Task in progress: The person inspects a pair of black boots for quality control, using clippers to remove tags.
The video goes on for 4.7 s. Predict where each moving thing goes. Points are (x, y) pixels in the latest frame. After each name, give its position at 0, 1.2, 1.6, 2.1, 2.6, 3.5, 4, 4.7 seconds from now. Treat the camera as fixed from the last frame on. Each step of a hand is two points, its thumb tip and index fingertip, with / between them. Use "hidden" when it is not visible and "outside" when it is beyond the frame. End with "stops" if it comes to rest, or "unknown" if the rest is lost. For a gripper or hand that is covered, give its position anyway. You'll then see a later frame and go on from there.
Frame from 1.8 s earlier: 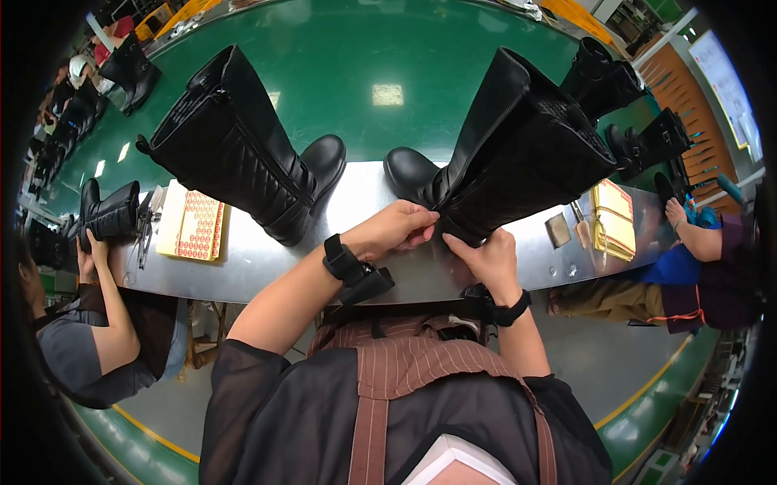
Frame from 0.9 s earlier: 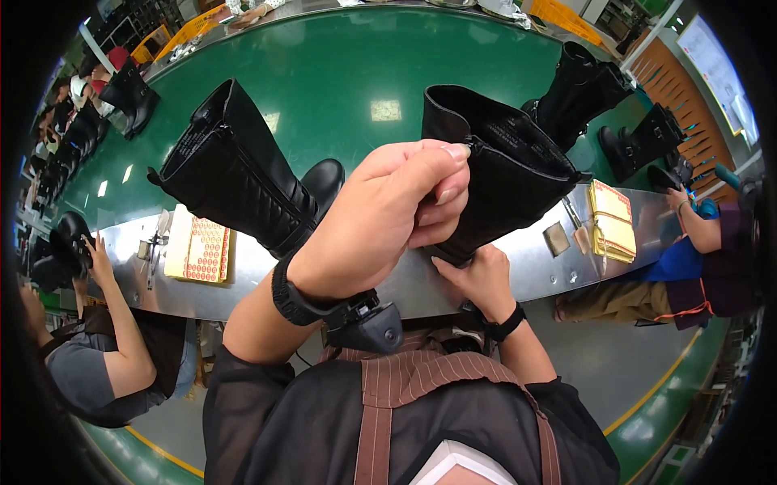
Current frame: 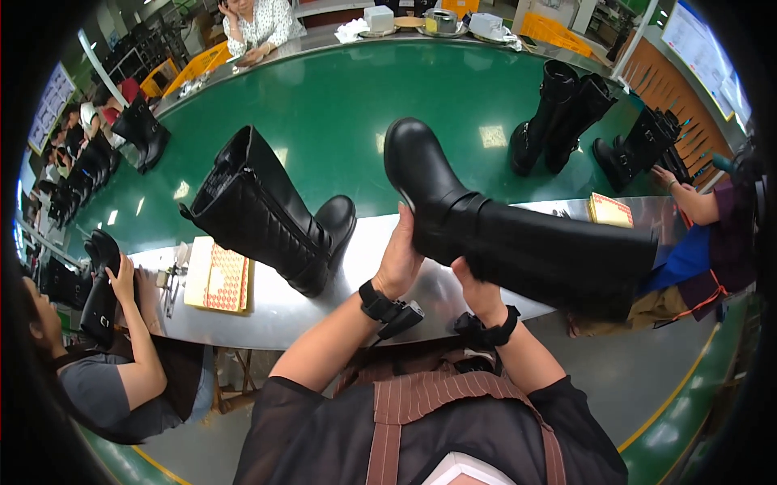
tall black boot: (510, 236) (363, 157) (447, 153) (466, 199) (480, 188) (464, 136) (428, 117) (430, 111)
tall black boot: (267, 218) (267, 218) (267, 218) (269, 215) (330, 185) (388, 136) (353, 117) (365, 114)
left hand: (396, 205)/(439, 198) (397, 229)/(445, 247) (402, 221)/(437, 228) (309, 256)/(280, 236) (394, 216)/(390, 201) (355, 189)/(387, 180) (338, 188)/(359, 176) (344, 186)/(354, 176)
right hand: (444, 266)/(456, 230) (481, 194)/(476, 188) (438, 252)/(463, 193) (441, 268)/(440, 232) (421, 225)/(426, 195) (447, 192)/(423, 187) (463, 182)/(448, 177) (464, 177)/(452, 176)

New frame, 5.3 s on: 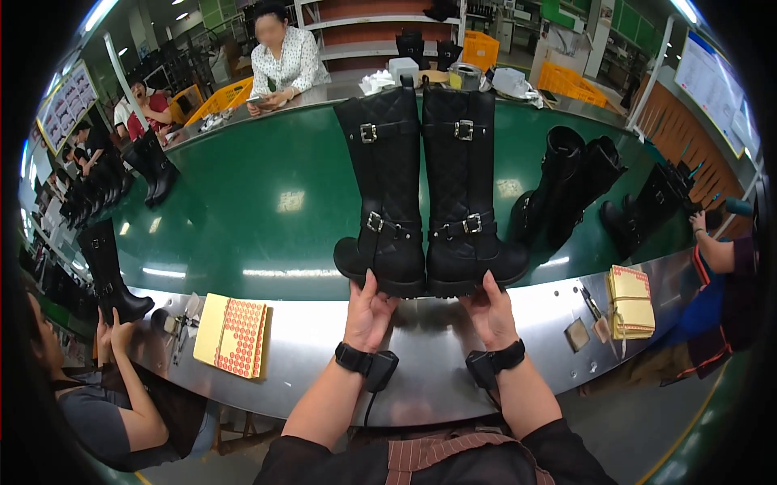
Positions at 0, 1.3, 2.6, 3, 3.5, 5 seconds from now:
tall black boot: (461, 194) (458, 202) (525, 308) (562, 296) (571, 309) (475, 283)
tall black boot: (388, 194) (389, 205) (463, 264) (533, 251) (560, 251) (441, 232)
left hand: (370, 272)/(368, 256) (369, 270)/(364, 258) (406, 286)/(434, 289) (408, 283)/(460, 317) (461, 308)/(450, 319) (467, 322)/(447, 286)
right hand: (486, 274)/(481, 263) (483, 267)/(473, 267) (501, 350)/(473, 276) (527, 325)/(531, 295) (545, 319)/(552, 291) (472, 382)/(476, 369)

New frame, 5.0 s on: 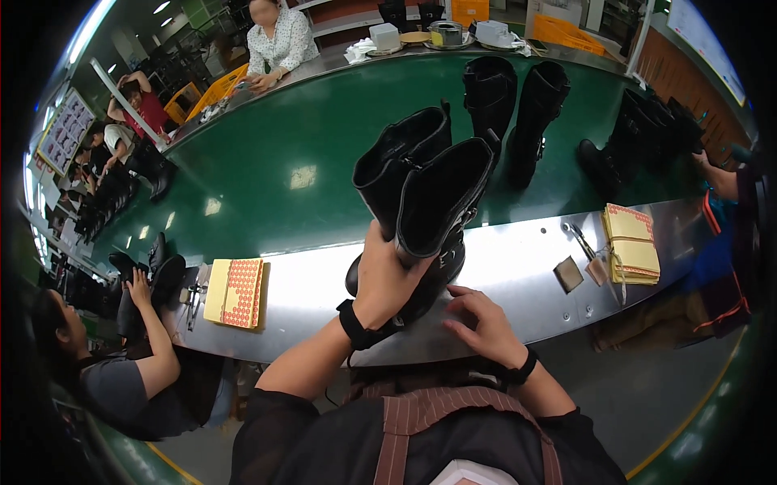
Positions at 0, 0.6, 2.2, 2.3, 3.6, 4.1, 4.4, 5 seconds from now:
tall black boot: (439, 218) (340, 126) (357, 78) (352, 69) (350, 75) (346, 78) (345, 75) (330, 77)
tall black boot: (395, 170) (299, 106) (333, 79) (328, 72) (321, 81) stops
left hand: (434, 258)/(412, 223) (340, 124)/(321, 123) (367, 114)/(346, 112) (366, 107)/(346, 105) (360, 113)/(366, 102) (357, 114)/(363, 104) (364, 108)/(359, 96) (389, 176)/(385, 171)
right hand: (451, 324)/(454, 310) (506, 308)/(510, 307) (507, 312)/(511, 307) (506, 312)/(510, 307) (507, 312)/(512, 308) (508, 314)/(513, 309) (510, 312)/(513, 305) (503, 313)/(508, 313)

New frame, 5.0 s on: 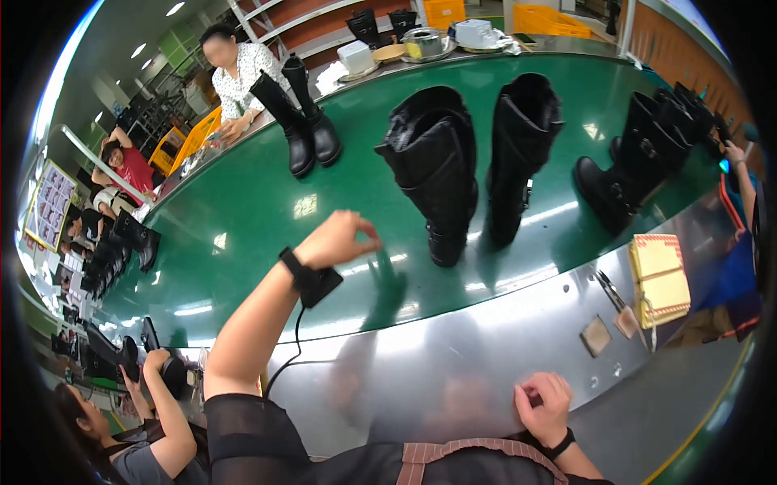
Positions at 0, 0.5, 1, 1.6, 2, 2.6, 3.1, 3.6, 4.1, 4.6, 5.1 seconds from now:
pair of tall black boots: (474, 164) (474, 164) (319, 193) (235, 222) (220, 255) (220, 255) (220, 255) (220, 255) hidden hidden hidden
small brown rubber block: (595, 336) (595, 336) (595, 336) (595, 336) (595, 336) (595, 336) (595, 336) (595, 336) (595, 336) (606, 317) (609, 330)
left hand: (377, 248)/(373, 239) (541, 179)/(489, 140) (318, 177)/(306, 177) (247, 230)/(230, 230) (248, 299)/(236, 281) (382, 323)/(380, 316) (372, 300)/(373, 292) (368, 299)/(372, 291) (361, 305)/(365, 300) (359, 307)/(364, 302) (362, 311)/(367, 306)
right hand: (523, 389)/(528, 391) (519, 385)/(525, 387) (523, 381)/(530, 384) (521, 381)/(529, 384) (520, 384)/(528, 388) (520, 380)/(527, 384) (520, 381)/(529, 384) (517, 381)/(527, 385) (519, 385)/(528, 380) (603, 332)/(607, 320) (693, 242)/(704, 210)

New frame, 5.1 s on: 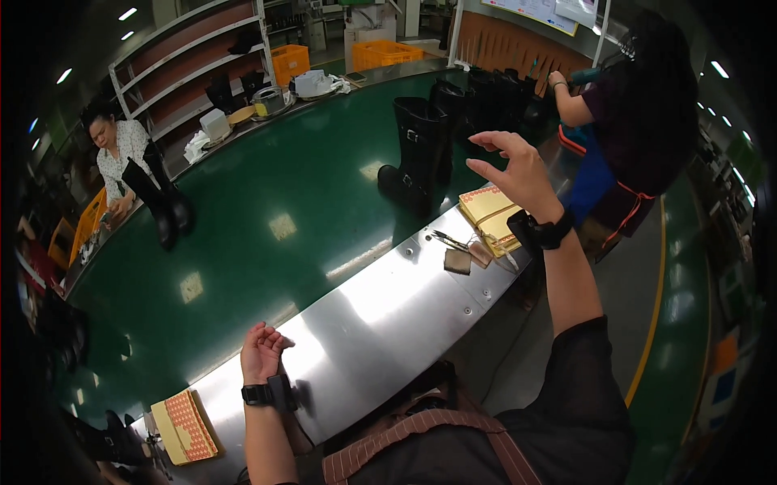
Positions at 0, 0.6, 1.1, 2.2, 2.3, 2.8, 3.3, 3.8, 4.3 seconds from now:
tall black quilted boot: (415, 155) (415, 155) (410, 152) (281, 297) (271, 308) (273, 331) (261, 375) (251, 379) (268, 387)
tall black quilted boot: (449, 121) (449, 121) (428, 111) (394, 257) (402, 264) (410, 247) stops
left hand: (258, 328)/(261, 323) (263, 329)/(264, 323) (271, 324)/(273, 319) (317, 362)/(258, 301) (313, 370)/(241, 303) (248, 329)/(215, 290) (290, 457)/(302, 424) (249, 477)/(253, 466) outside/(292, 481)
right hand: (472, 163)/(477, 140) (450, 121)/(448, 103) (440, 136)/(438, 121) (438, 246)/(427, 220) (445, 254)/(433, 227) (424, 308)/(408, 284) (288, 353)/(283, 300) (273, 300)/(304, 315) (276, 303)/(312, 320)

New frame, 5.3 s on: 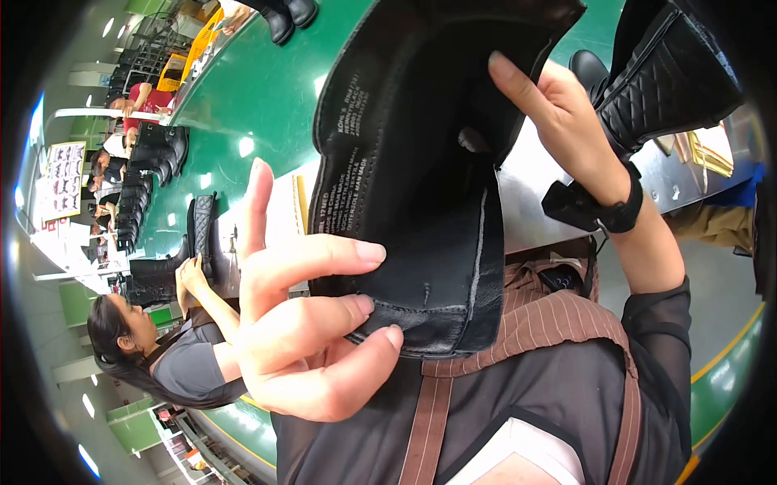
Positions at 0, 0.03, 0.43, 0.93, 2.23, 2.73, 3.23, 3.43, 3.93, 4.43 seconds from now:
tall black quilted boot: (425, 182) (427, 180) (436, 138) (469, 107) (473, 141) (489, 139) (492, 135) (500, 123) (495, 117) (499, 107)
metal thread clippers: hidden hidden hidden (668, 125) (542, 257) (522, 252) (535, 246) (685, 240) hidden hidden
left hand: (387, 335)/(380, 345) (391, 331)/(386, 341) (375, 289)/(385, 301) (377, 230)/(391, 233) (453, 323)/(447, 328) (469, 315)/(466, 323) (471, 314)/(462, 312) (471, 302)/(460, 305) (477, 269)/(472, 283) (457, 254)/(480, 254)
right hand: (478, 53)/(514, 96) (492, 53)/(530, 91) (541, 215)/(572, 199) (667, 120)/(674, 115) (560, 284)/(570, 271) (539, 281)/(565, 264) (556, 267)/(571, 254) (722, 229)/(718, 200) (694, 112)/(698, 105) (697, 103)/(699, 99)

